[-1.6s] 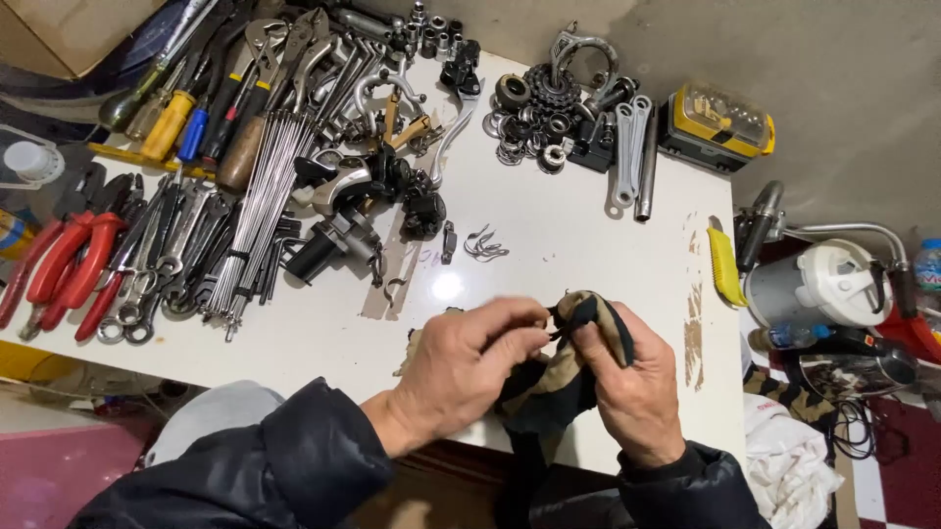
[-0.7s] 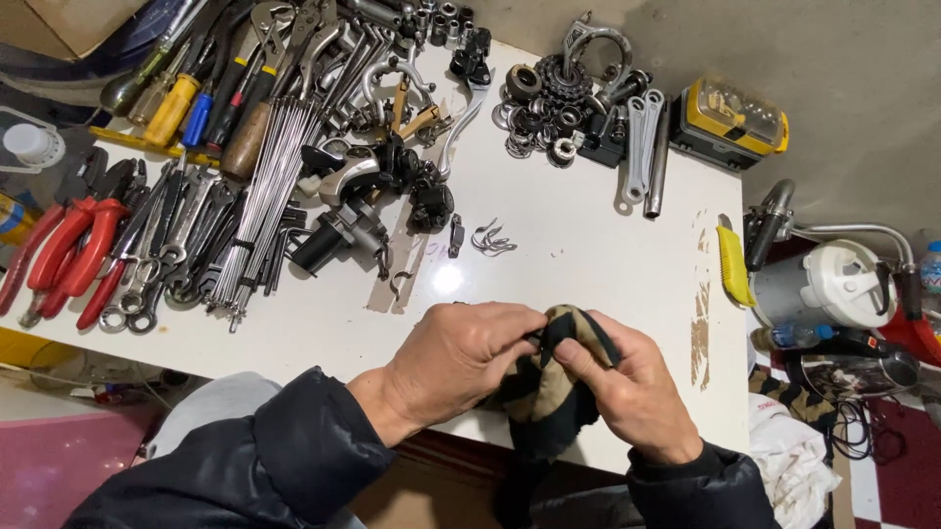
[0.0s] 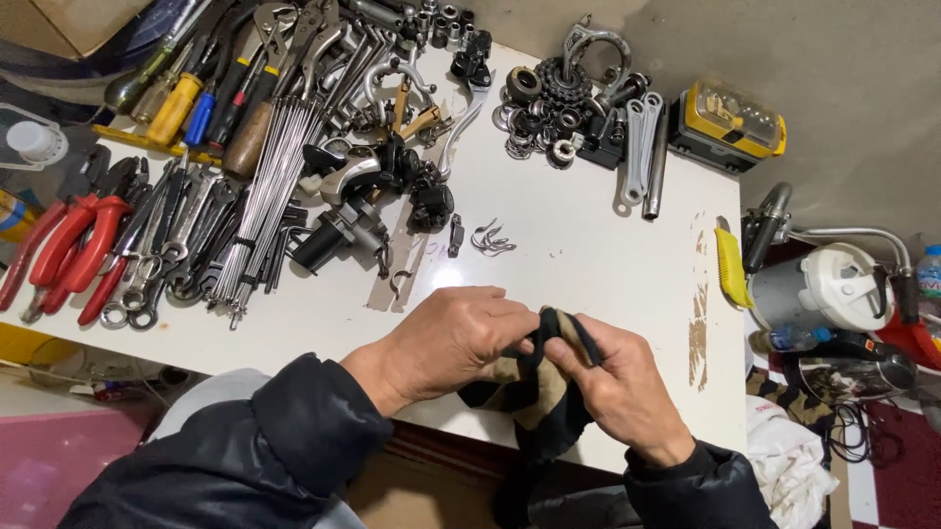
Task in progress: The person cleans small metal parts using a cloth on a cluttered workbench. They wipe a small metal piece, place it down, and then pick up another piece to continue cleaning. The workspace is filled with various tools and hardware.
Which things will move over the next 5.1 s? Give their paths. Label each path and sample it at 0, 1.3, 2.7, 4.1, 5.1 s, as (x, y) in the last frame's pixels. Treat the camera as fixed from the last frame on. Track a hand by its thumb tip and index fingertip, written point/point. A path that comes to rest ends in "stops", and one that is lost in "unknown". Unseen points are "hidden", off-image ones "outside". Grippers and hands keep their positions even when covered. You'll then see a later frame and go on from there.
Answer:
camouflage cloth: (548, 385) (561, 382) (560, 358) (539, 365) (562, 361)
small metal clamp: hidden (544, 335) (544, 308) hidden (526, 339)
left hand: (537, 353)/(504, 346) (545, 333)/(544, 329) (556, 329)/(554, 295) (542, 309)/(539, 324) (517, 333)/(532, 319)
right hand: (544, 344)/(526, 341) (570, 324)/(553, 304) (587, 319)/(571, 321) (559, 326)/(541, 300) (586, 312)/(562, 306)

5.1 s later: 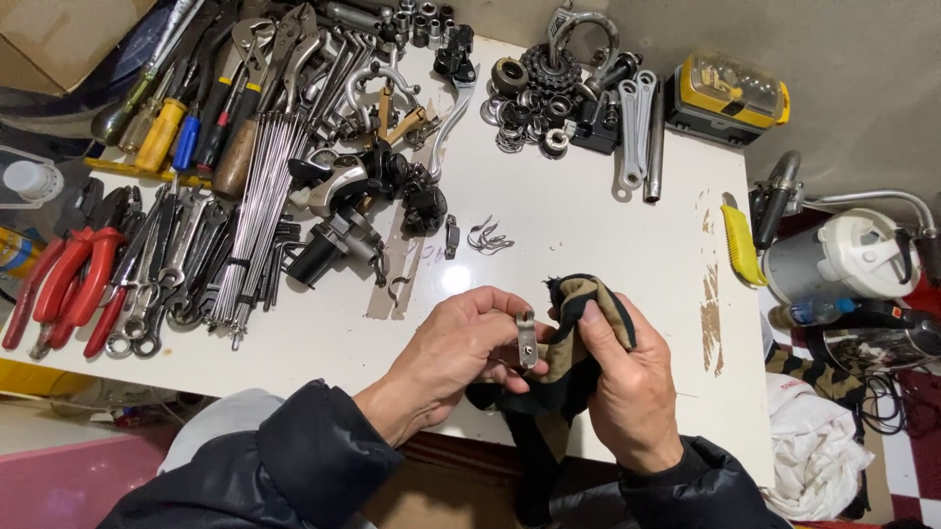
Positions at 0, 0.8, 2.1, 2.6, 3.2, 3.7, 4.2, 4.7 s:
camouflage cloth: (565, 361) (555, 373) (543, 365) (540, 376) (553, 370) (549, 369) (566, 371) (553, 373)
small metal clamp: (526, 341) (524, 364) hidden hidden hidden hidden (539, 324) hidden
left hand: (516, 336)/(532, 320) (549, 332)/(536, 330) (534, 325)/(519, 327) (523, 332)/(520, 329) (521, 320)/(514, 309) (531, 333)/(528, 311) (543, 346)/(545, 331) (540, 354)/(560, 348)
right hand: (586, 309)/(561, 304) (553, 327)/(537, 323) (537, 346)/(540, 338) (542, 332)/(536, 335) (571, 311)/(561, 324) (545, 341)/(543, 312) (583, 323)/(574, 293) (562, 320)/(542, 306)

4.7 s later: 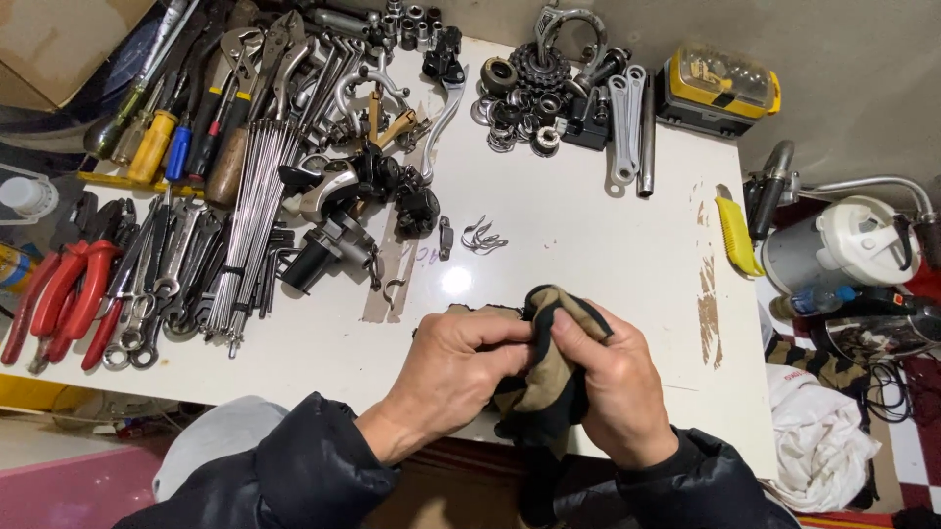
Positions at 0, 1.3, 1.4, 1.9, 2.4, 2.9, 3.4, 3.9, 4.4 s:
camouflage cloth: (547, 370) (545, 366) (538, 366) (544, 366) (523, 355) (516, 360) (545, 357) (544, 370) (566, 374)
small metal clamp: hidden hidden hidden (527, 328) (527, 322) (527, 316) (527, 310) (541, 321) (560, 325)
left hand: (532, 351)/(552, 345) (530, 359)/(526, 330) (517, 344)/(516, 317) (525, 348)/(527, 317) (518, 355)/(528, 324) (529, 344)/(544, 319) (524, 333)/(525, 306) (538, 346)/(541, 317) (558, 354)/(570, 324)
right hand: (554, 316)/(534, 303) (569, 298)/(554, 284) (550, 313)/(538, 289) (558, 298)/(542, 285) (523, 307)/(527, 325) (523, 294)/(526, 307) (584, 267)/(553, 300) (558, 281)/(544, 317) (576, 290)/(571, 317)

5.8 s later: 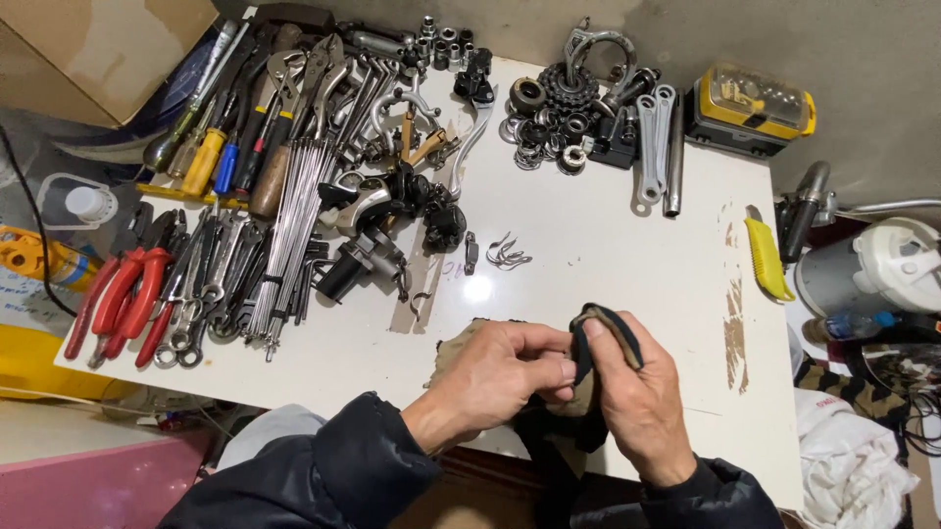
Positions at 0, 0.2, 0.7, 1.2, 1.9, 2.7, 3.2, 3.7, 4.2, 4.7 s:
camouflage cloth: (575, 391) (571, 386) (568, 391) (569, 399) (554, 406) (561, 408) (560, 411) (547, 413) (597, 367) (563, 401)
left hand: (577, 369)/(592, 354) (565, 362)/(582, 345) (560, 358)/(585, 340) (566, 374)/(582, 379) (542, 358)/(569, 348) (563, 376)/(558, 387) (564, 389)/(564, 409) (559, 393)/(572, 396) (560, 361)/(566, 346) (557, 380)/(558, 398)
right hand: (590, 325)/(577, 339) (581, 337)/(573, 314) (578, 340)/(568, 307) (577, 353)/(571, 347) (572, 350)/(573, 306) (585, 330)/(565, 350) (590, 349)/(576, 359) (579, 349)/(558, 338) (716, 304)/(655, 277) (577, 340)/(564, 350)

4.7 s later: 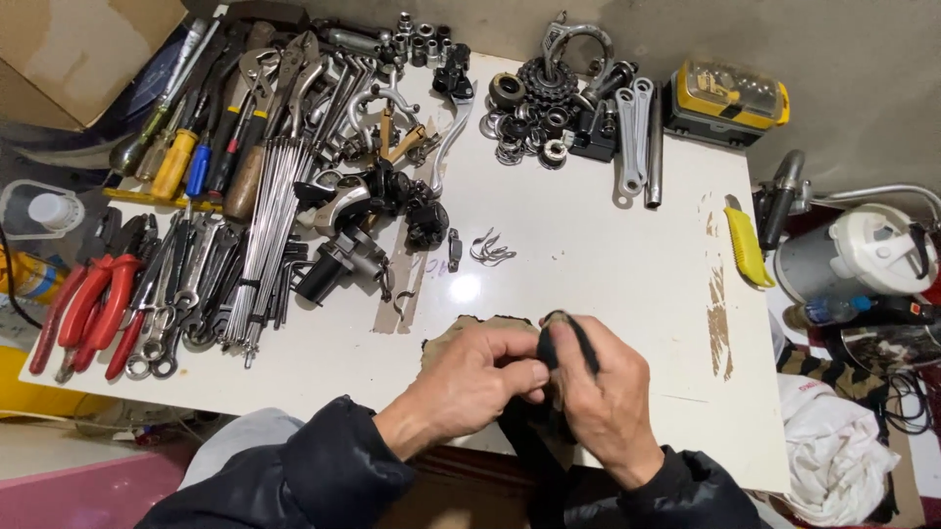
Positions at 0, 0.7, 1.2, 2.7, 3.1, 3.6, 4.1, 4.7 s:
camouflage cloth: (547, 394) (556, 379) (551, 383) (539, 381) (536, 383) (553, 369) (539, 370) (553, 349)
small metal clamp: hidden hidden hidden hidden hidden (550, 321) (538, 311) (524, 299)
left hand: (539, 373)/(541, 390) (548, 362)/(557, 350) (541, 355)/(567, 344) (535, 356)/(525, 388) (538, 352)/(530, 386) (547, 345)/(557, 329) (543, 334)/(541, 315) (523, 319)/(520, 268)
right hand: (559, 331)/(547, 342) (564, 312)/(566, 340) (569, 330)/(539, 327) (559, 356)/(561, 309) (560, 342)/(557, 295) (596, 306)/(581, 298) (582, 336)/(567, 288) (625, 301)/(589, 280)

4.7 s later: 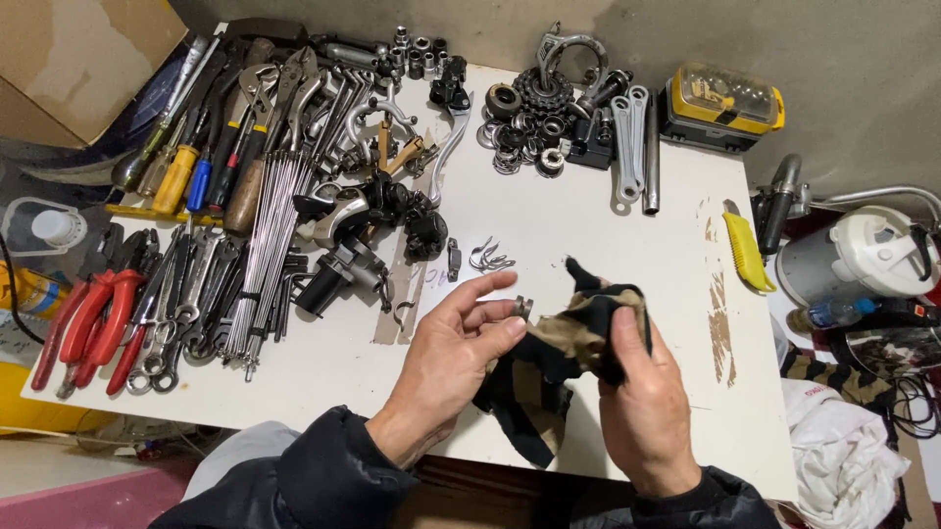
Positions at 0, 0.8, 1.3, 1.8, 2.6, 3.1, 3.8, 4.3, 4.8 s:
camouflage cloth: (551, 359) (552, 391) (548, 397) (547, 390) (549, 396) (554, 386) (549, 398) (542, 402) (545, 387)
small metal clamp: (522, 309) (551, 352) (553, 361) (548, 343) (548, 347) (547, 341) (550, 350) (544, 351) (539, 329)
left hand: (520, 329)/(518, 277) (546, 356)/(538, 360) (549, 368)/(558, 350) (542, 350)/(536, 342) (542, 358)/(537, 347) (540, 344)/(550, 337) (534, 351)/(546, 340) (535, 349)/(546, 348) (519, 331)/(527, 318)
right hand: (622, 310)/(586, 289) (578, 348)/(574, 328) (578, 366)/(578, 357) (583, 351)/(583, 317) (567, 353)/(558, 324) (590, 330)/(578, 321) (579, 361)/(570, 342) (573, 372)/(573, 350) (603, 348)/(600, 321)

